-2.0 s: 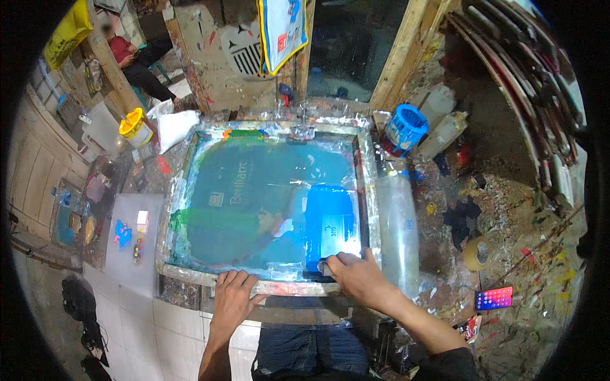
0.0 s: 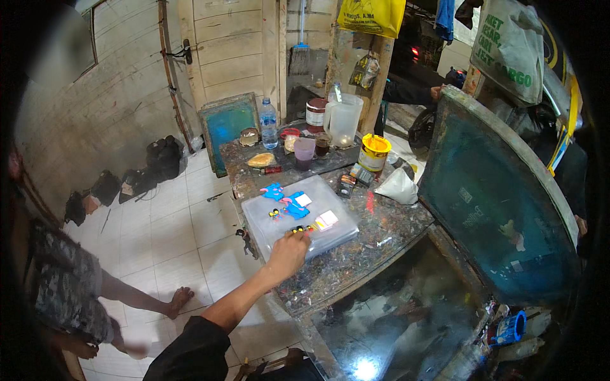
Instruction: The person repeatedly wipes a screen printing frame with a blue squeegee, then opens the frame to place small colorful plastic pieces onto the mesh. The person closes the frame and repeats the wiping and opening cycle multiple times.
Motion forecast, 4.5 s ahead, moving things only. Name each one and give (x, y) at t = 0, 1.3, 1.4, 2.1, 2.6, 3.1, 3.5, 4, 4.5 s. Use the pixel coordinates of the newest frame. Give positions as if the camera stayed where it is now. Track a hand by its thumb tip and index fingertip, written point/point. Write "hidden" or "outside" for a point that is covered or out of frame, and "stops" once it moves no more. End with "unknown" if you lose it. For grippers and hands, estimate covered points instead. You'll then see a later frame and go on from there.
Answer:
screen printing frame with teal mesh: (496, 205) (497, 219) (495, 221) (504, 220) (506, 217) (506, 216) (505, 221) (418, 300) (409, 303)
small squeegee with blue ink: hidden hidden hidden hidden hidden hidden hidden (418, 368) (419, 355)
blank translucent plastic flap: (464, 362) (464, 362) (464, 362) (431, 373) (411, 365) (411, 365) (429, 371) (474, 377) (474, 377)
clear sheet with blue cartoon print: (305, 219) (366, 292) (387, 321) (406, 348) (408, 345) (407, 345) (412, 346) hidden hidden
left hand: (304, 249)/(302, 241) (355, 335)/(360, 326) (364, 363)/(382, 354) outside/(377, 363) (348, 366)/(373, 348) (346, 366)/(371, 349) outside (349, 350)/(372, 337) (338, 357)/(348, 341)
right hand: (578, 212)/(578, 233) (568, 216)/(566, 210) (569, 216)/(563, 203) (572, 211)/(568, 203) (580, 201)/(576, 201) (580, 199)/(577, 196) (577, 212)/(572, 212) (414, 371)/(426, 368) (419, 359)/(423, 357)

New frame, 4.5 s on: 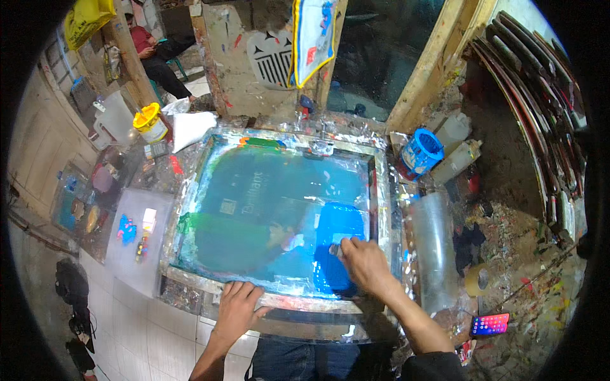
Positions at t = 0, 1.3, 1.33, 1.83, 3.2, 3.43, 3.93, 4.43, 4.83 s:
screen printing frame with teal mesh: (276, 217) (293, 76) (290, 76) (298, 64) (295, 76) (294, 75) (298, 73) (302, 69) (301, 68)
blank translucent plastic flap: (434, 250) (434, 250) (434, 250) (434, 250) (413, 248) (397, 251) (350, 259) stops
clear sheet with blue cartoon print: hidden (317, 256) (308, 261) (85, 246) (119, 248) (119, 248) hidden hidden hidden
clear sheet with blue cartoon print: (136, 232) (136, 232) (136, 232) (136, 232) (136, 232) (136, 232) (319, 251) stops
left hand: (270, 311)/(261, 293) (319, 304)/(297, 284) (300, 298)/(280, 280) (114, 264)/(100, 256) (398, 318)/(418, 294) (378, 323)/(383, 302) (293, 305)/(293, 275) unknown
right hand: (342, 255)/(344, 250) (397, 10)/(402, 22) (399, 6)/(407, 19) (404, 5)/(414, 17) outside/(410, 18) (390, 0)/(400, 13) outside outside outside

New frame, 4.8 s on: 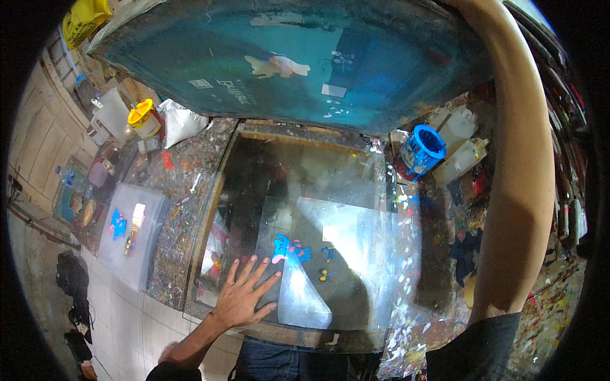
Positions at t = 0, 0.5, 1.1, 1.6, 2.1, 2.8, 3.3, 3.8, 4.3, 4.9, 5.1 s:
screen printing frame with teal mesh: (288, 59) (280, 70) (263, 217) (262, 213) (262, 213) (223, 191) (274, 79) (263, 66) (267, 55) (265, 59) (272, 65)
small squeegee with blue ink: hidden hidden (317, 288) (322, 268) (325, 248) (353, 214) hidden hidden hidden hidden hidden
blank translucent plastic flap: (338, 262) (369, 255) (405, 250) stops
clear sheet with blue cartoon print: (308, 251) (309, 254) hidden hidden hidden hidden (309, 252) (217, 240) (103, 226) stops
clear sheet with blue cartoon print: (128, 228) (128, 228) (128, 228) (128, 228) (128, 228) (128, 228) (128, 228) (128, 228) (129, 226) (125, 221) (219, 261)
left hand: (276, 307)/(278, 276) (361, 325)/(362, 293) (252, 307)/(242, 289) (252, 309)/(243, 291) (248, 313)/(240, 293) (317, 332)/(295, 301) (301, 323)/(271, 296) (182, 265)/(165, 249) (149, 251)/(142, 241) (151, 237)/(153, 232) (247, 302)/(244, 278)
right hand: outside outside (320, 289)/(326, 277) (329, 267)/(330, 252) (337, 257)/(334, 248) (319, 225)/(369, 227) outside outside outside/(407, 4) outside outside

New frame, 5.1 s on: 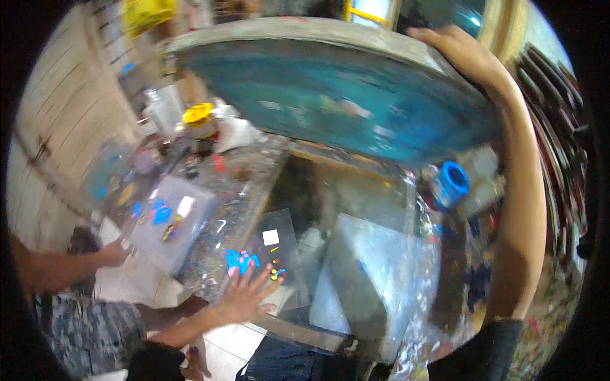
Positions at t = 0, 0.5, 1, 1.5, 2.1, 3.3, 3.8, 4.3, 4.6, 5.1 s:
screen printing frame with teal mesh: (338, 97) (353, 102) (352, 98) (354, 98) (354, 96) (309, 223) (307, 206) (338, 106) (341, 96) (351, 94)
small squeegee with blue ink: hidden hidden hidden hidden hidden (350, 288) (377, 271) hidden hidden hidden
clear sheet with blue cartoon print: (259, 261) (346, 261) (342, 262) (343, 261) (346, 261) hidden hidden (344, 262) (342, 260) (135, 207)
left hand: (277, 303)/(278, 281) (316, 307)/(326, 278) (301, 306)/(306, 276) (300, 307)/(305, 275) (342, 330)/(342, 290) (285, 312)/(278, 293) (308, 297)/(290, 280) (339, 333)/(322, 302) (306, 306)/(294, 289) (132, 241)/(117, 230)
right hand: (419, 36)/(423, 41) (419, 29)/(422, 32) (418, 18)/(413, 18) (422, 24)/(416, 22) (418, 25)/(418, 32) (355, 293)/(359, 288) (360, 268)/(387, 269) (417, 51)/(432, 62) (419, 27)/(442, 41) (432, 36)/(449, 50)

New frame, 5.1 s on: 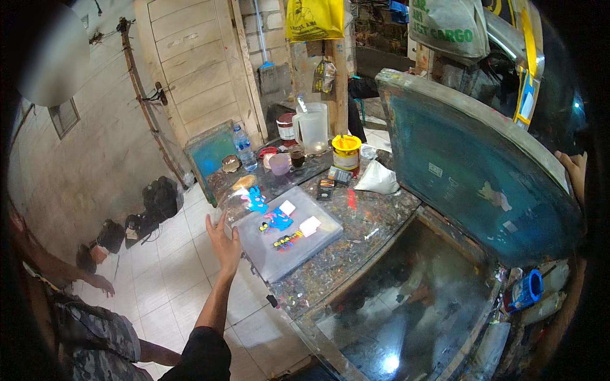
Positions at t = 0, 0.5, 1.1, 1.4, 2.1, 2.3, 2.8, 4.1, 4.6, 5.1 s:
screen printing frame with teal mesh: (481, 179) (484, 179) (470, 182) (472, 180) (482, 181) (482, 178) (482, 176) (405, 286) stops
small squeegee with blue ink: hidden hidden hidden hidden hidden hidden hidden (425, 350) (439, 329) (413, 355)
clear sheet with blue cartoon print: (291, 229) (292, 227) (292, 224) (336, 275) (418, 334) (419, 333) (418, 331) hidden hidden hidden
left hand: (237, 230)/(226, 213) (291, 247)/(287, 247) (287, 225)/(282, 223) (342, 310)/(350, 297) (360, 361)/(382, 337) (360, 360)/(386, 336) (361, 360)/(384, 335) (350, 348)/(353, 332) stops
right hand: (559, 151)/(565, 165) (560, 156)/(564, 168) (553, 156)/(556, 175) (552, 150)/(556, 164) (557, 144)/(551, 139) (557, 139)/(555, 135) (558, 141)/(553, 136) (429, 357)/(431, 349) (442, 336)/(449, 325) (419, 365)/(422, 357)

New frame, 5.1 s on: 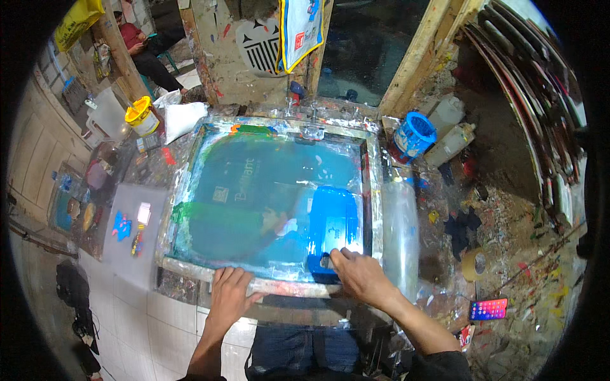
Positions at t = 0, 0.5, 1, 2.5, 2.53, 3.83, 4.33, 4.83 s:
screen printing frame with teal mesh: (270, 205) (259, 179) (279, 68) (290, 55) stops
small squeegee with blue ink: (327, 262) (364, 210) hidden hidden hidden hidden hidden hidden
clear sheet with blue cartoon print: hidden hidden (315, 233) (112, 225) (112, 225) (112, 225) hidden hidden
clear sheet with blue cartoon print: (132, 229) (132, 229) (132, 229) (135, 225) (135, 226) (312, 235) stops
left hand: (263, 296)/(251, 278) (294, 284)/(272, 259) (323, 304)/(298, 277) (143, 245)/(140, 248) (141, 244)/(138, 247) (288, 289)/(282, 255) unknown
right hand: (342, 268)/(338, 258) (346, 216)/(376, 215) outside outside outside outside outside outside

